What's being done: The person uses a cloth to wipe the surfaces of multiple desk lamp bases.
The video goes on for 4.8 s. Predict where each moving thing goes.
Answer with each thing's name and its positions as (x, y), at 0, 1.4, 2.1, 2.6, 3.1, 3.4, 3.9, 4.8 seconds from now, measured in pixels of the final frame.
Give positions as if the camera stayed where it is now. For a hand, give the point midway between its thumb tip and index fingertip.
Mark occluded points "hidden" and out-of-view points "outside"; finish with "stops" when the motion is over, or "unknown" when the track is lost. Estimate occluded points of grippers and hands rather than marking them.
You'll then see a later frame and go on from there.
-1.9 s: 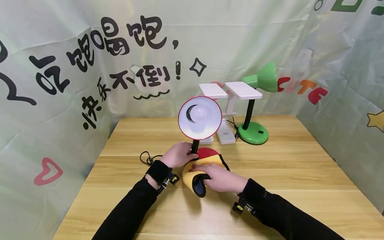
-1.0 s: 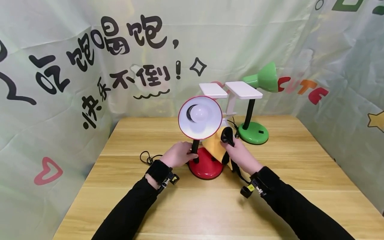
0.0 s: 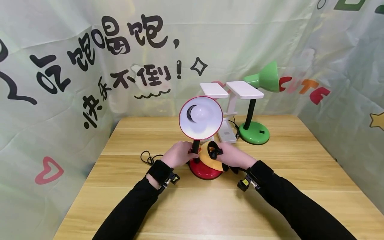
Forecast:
yellow cloth with black trim: (212, 156) (210, 153) (211, 155) (212, 168) (199, 175) (204, 173) (215, 165) (212, 155)
right hand: (220, 158) (218, 149) (215, 157) (219, 172) (202, 178) (209, 177) (225, 172) (218, 155)

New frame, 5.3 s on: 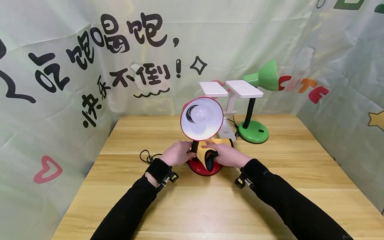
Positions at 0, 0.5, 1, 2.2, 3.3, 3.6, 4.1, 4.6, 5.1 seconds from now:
yellow cloth with black trim: (210, 153) (214, 169) (199, 178) (217, 152) (218, 158) (215, 171) (197, 177) (207, 172) (212, 158)
right hand: (217, 152) (221, 172) (204, 180) (228, 152) (228, 157) (222, 173) (201, 179) (213, 175) (224, 153)

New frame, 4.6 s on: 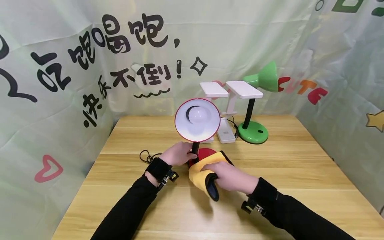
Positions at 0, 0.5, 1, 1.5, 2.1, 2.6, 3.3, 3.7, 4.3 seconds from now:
yellow cloth with black trim: (208, 172) (212, 158) (206, 151) (208, 151) (217, 164) (199, 176) (217, 170) (215, 156) (202, 151)
right hand: (214, 174) (224, 153) (214, 154) (219, 150) (227, 166) (204, 179) (229, 171) (227, 154) (212, 146)

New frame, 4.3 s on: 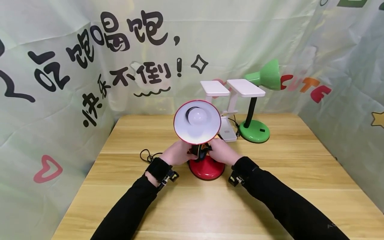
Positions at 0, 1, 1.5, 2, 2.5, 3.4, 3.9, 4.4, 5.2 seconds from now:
yellow cloth with black trim: (203, 151) (225, 177) (214, 176) (207, 172) (214, 163) (206, 148) (212, 154) (212, 170) (210, 174)
left hand: (205, 149) (204, 156) (204, 156) (204, 155) (204, 156) (204, 154) (204, 157) stops
right hand: (213, 145) (235, 180) (223, 179) (213, 176) (226, 166) (213, 153) (226, 161) (220, 174) (216, 179)

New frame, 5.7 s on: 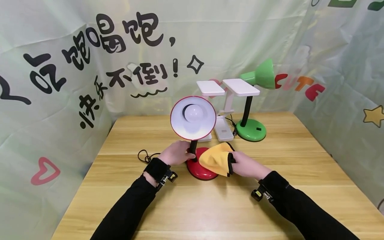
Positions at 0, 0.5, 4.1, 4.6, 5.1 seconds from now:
red desk lamp: (194, 140) (193, 142) (166, 104) (166, 104) hidden
yellow cloth with black trim: (218, 159) (208, 149) hidden hidden hidden
left hand: (201, 154) (202, 152) (176, 120) (175, 120) unknown
right hand: (229, 165) (219, 154) unknown

